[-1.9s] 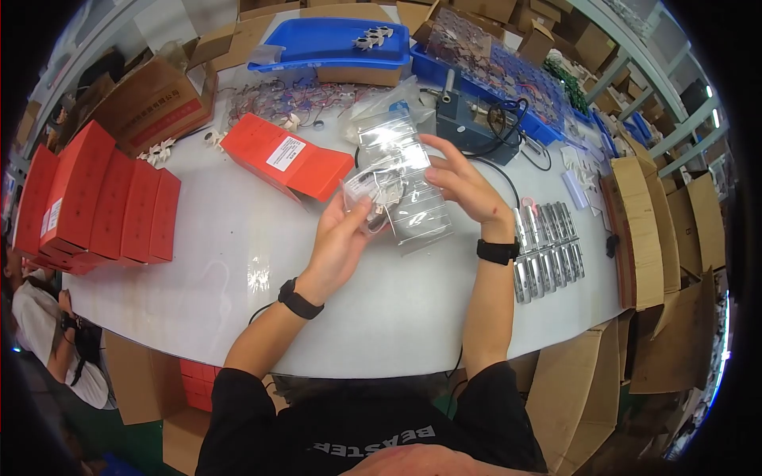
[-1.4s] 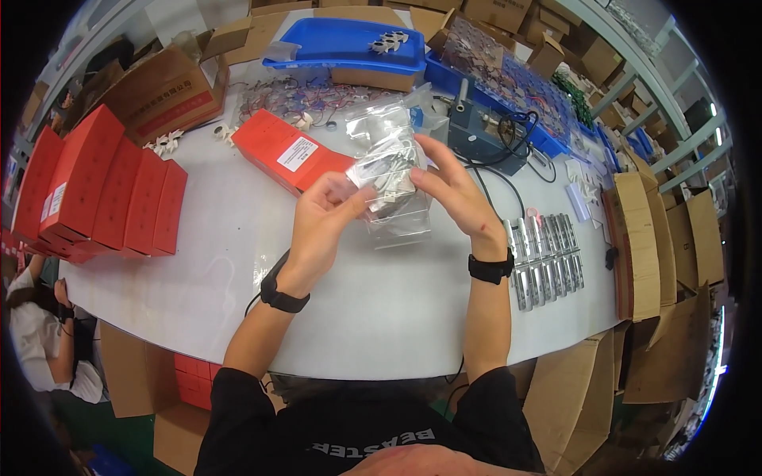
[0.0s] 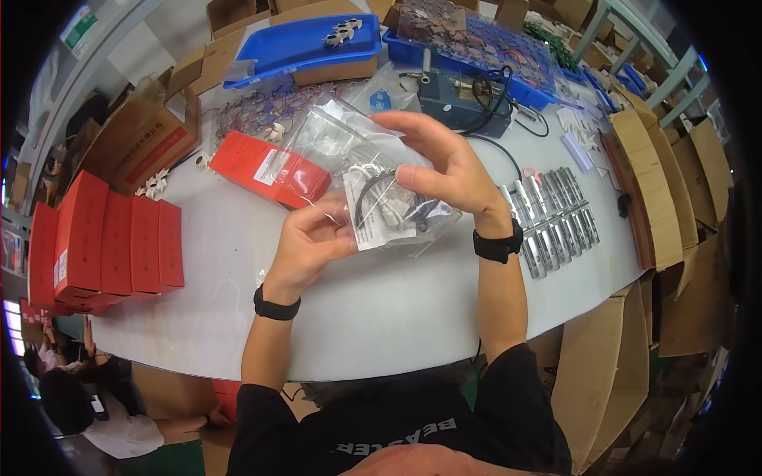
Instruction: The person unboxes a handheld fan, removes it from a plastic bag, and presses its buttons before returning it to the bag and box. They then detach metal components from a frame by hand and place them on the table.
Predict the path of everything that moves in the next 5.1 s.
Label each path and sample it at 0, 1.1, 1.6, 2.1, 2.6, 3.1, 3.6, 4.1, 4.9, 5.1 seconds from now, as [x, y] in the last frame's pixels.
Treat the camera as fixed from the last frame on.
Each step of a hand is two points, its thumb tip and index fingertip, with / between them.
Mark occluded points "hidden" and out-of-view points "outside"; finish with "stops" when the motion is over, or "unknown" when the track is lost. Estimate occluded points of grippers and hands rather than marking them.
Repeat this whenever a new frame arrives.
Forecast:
clear plastic tray with wrapped fan: [363, 167] [377, 175] [374, 175] [377, 177] [380, 182] [389, 197] [398, 201] [399, 202] [395, 198] [395, 197]
small clear bag with cable and leaflet: [387, 205] [388, 202] [394, 206] [394, 205] [396, 216] [416, 237] stops
left hand: [353, 234]/[358, 209] [366, 220]/[377, 196] [374, 227]/[374, 195] [369, 222]/[361, 196] [378, 235]/[368, 205] [398, 257]/[381, 226] stops
right hand: [397, 178]/[376, 116] [398, 183]/[378, 134] [393, 188]/[375, 138] [394, 182]/[375, 134] [401, 197]/[377, 139] [421, 232]/[386, 151] [410, 215]/[385, 148] [406, 205]/[383, 148] [409, 220]/[384, 151] [410, 224]/[385, 152]

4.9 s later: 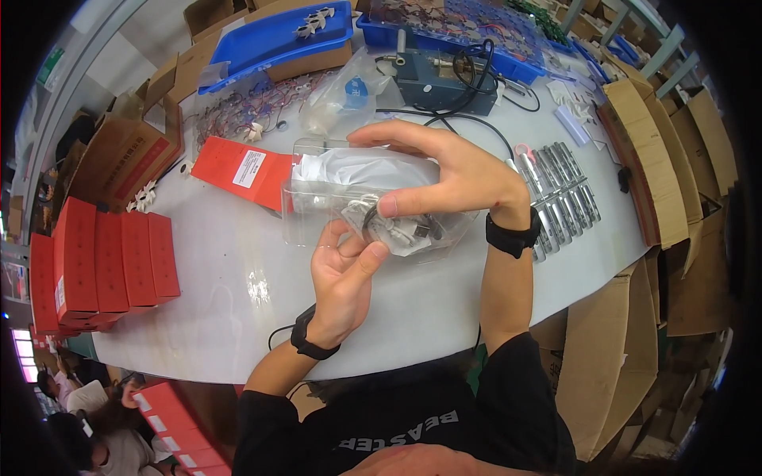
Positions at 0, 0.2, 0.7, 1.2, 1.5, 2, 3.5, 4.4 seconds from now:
red cardboard fan box: [242, 173] [242, 173] [242, 173] [242, 173] [236, 166] [236, 169] [238, 236] [290, 231]
clear plastic tray with wrapped fan: [371, 190] [371, 190] [361, 184] [366, 167] [346, 195] [331, 209] [244, 198] [282, 234]
small clear bag with cable and leaflet: [395, 225] [397, 227] [385, 216] [391, 186] [372, 209] [353, 223] [248, 241] hidden
left hand: [378, 251]/[356, 219] [379, 249]/[358, 219] [365, 247]/[343, 211] [307, 219]/[295, 186] [269, 183]/[255, 175] [252, 178]/[240, 197] [175, 189]/[183, 177] [214, 178]/[252, 158]
right hand: [386, 213]/[356, 142] [387, 218]/[357, 142] [401, 246]/[356, 130] [393, 211]/[370, 106] [384, 231]/[347, 138] [362, 240]/[330, 167] [294, 245]/[270, 150] [301, 203]/[295, 158]

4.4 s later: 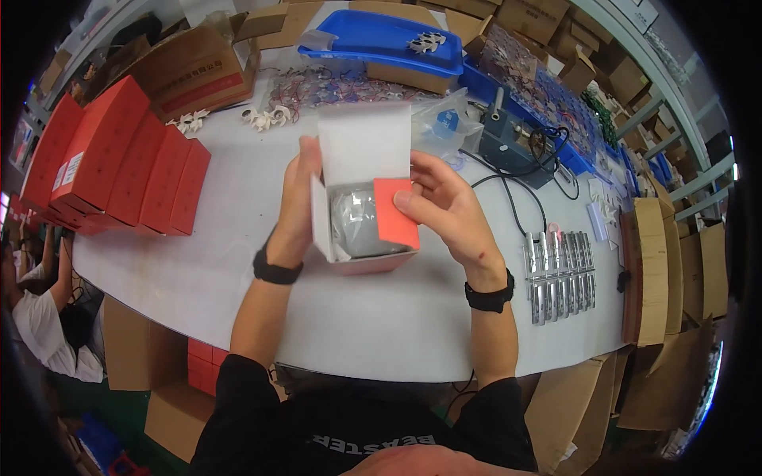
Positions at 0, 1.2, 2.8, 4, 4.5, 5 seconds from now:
red cardboard fan box: [367, 220] [371, 220] [319, 208] [41, 152] hidden hidden
left hand: [315, 137]/[348, 137] [349, 219]/[357, 211] [309, 224]/[306, 181] [51, 163]/[29, 161] [195, 356]/[197, 354] [247, 379]/[251, 382]
right hand: [395, 200]/[393, 157] [405, 223]/[390, 203] [334, 257]/[344, 177] [365, 215]/[358, 196] [373, 209]/[364, 194] [288, 319]/[270, 298]

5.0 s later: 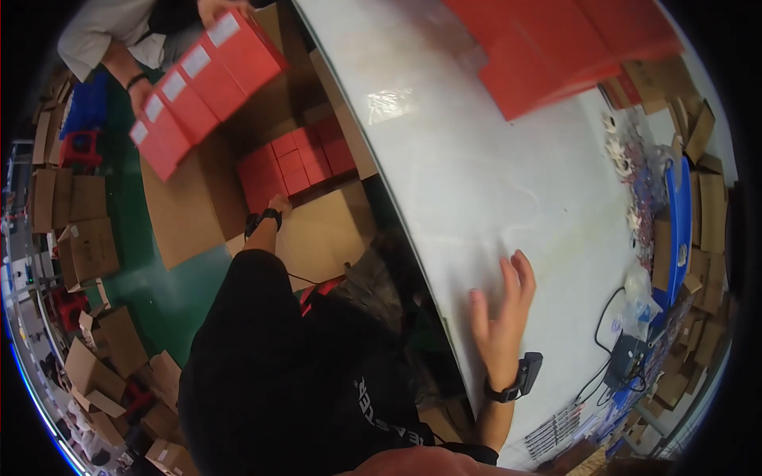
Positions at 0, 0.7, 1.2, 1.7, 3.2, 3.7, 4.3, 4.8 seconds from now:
red cardboard fan box: hidden hidden hidden hidden [622, 356] [627, 332] [634, 335] [625, 343]
left hand: [286, 202]/[285, 206] [313, 211]/[307, 211] [375, 278]/[370, 277] [325, 253]/[323, 255] [598, 369]/[682, 307] [599, 338]/[650, 294] [605, 362]/[665, 328] [599, 357]/[651, 343]
right hand: [488, 290]/[502, 263] [446, 290]/[482, 254] [432, 271]/[462, 242] [432, 265]/[463, 233] [576, 381]/[655, 342] [597, 363]/[651, 336] [620, 343]/[642, 339] [621, 365]/[647, 348]

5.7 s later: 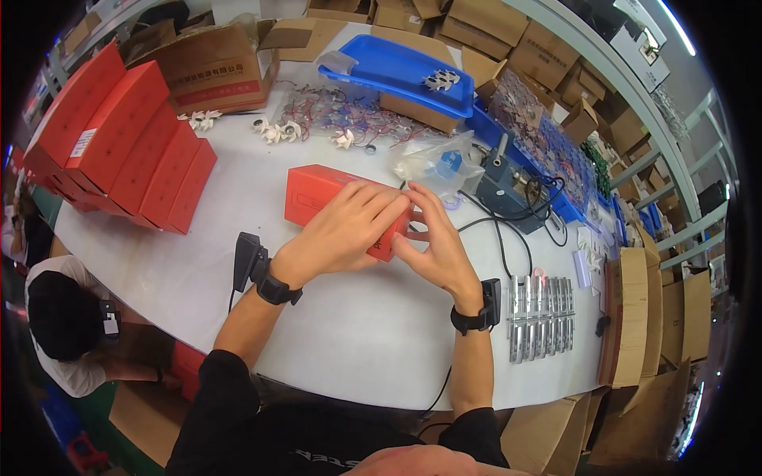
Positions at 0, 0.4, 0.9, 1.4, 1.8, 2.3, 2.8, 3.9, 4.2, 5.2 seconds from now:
red cardboard fan box: [339, 205] [345, 207] [356, 197] [355, 191] [340, 170] [358, 206] [340, 225] [314, 236] [310, 237] [330, 202]
left hand: [379, 247]/[406, 200] [376, 245]/[406, 196] [357, 236]/[378, 166] [353, 234]/[370, 159] [366, 204]/[349, 132] [377, 248]/[388, 193] [339, 234]/[335, 186] [285, 272]/[326, 207] [284, 266]/[323, 207] [299, 246]/[345, 176]
right hand: [396, 239]/[408, 188] [395, 237]/[405, 189] [424, 210]/[442, 173] [403, 219]/[424, 183] [383, 233]/[396, 211] [406, 211]/[405, 216] [404, 222]/[402, 204] [366, 234]/[349, 220] [353, 227]/[353, 203] [418, 200]/[401, 192]

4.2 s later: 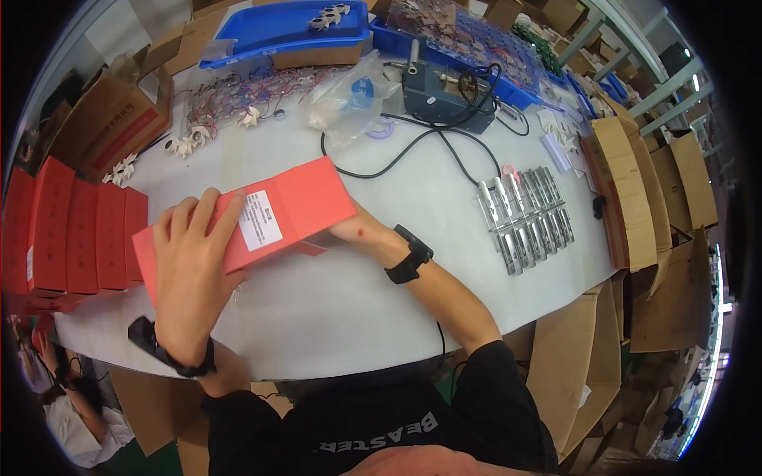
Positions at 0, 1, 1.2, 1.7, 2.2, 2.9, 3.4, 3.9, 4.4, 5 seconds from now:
red cardboard fan box: [238, 232] [243, 188] [235, 185] [225, 192] [199, 188] [195, 192] stops
clear plastic tray: hidden hidden [329, 170] [305, 224] [298, 211] [273, 214] stops
handheld fan in white plastic bag: hidden hidden hidden hidden [318, 199] [298, 198] [302, 189] [397, 163] [362, 186] [250, 193]
left hand: [233, 269]/[237, 197] [241, 243]/[247, 155] [230, 232]/[232, 149] [274, 240]/[280, 164] [259, 192]/[280, 151] [255, 178]/[259, 157] [248, 177]/[247, 151] [267, 193]/[264, 156] [300, 243]/[309, 171] [172, 155]/[171, 141]
right hand: [285, 199]/[281, 174] [336, 142]/[322, 141] [351, 135]/[338, 145] [324, 192]/[325, 177] [356, 182]/[350, 171] [298, 197]/[299, 189] [329, 167]/[329, 165] [427, 147]/[416, 118] [387, 152]/[381, 114] [282, 275]/[277, 188]

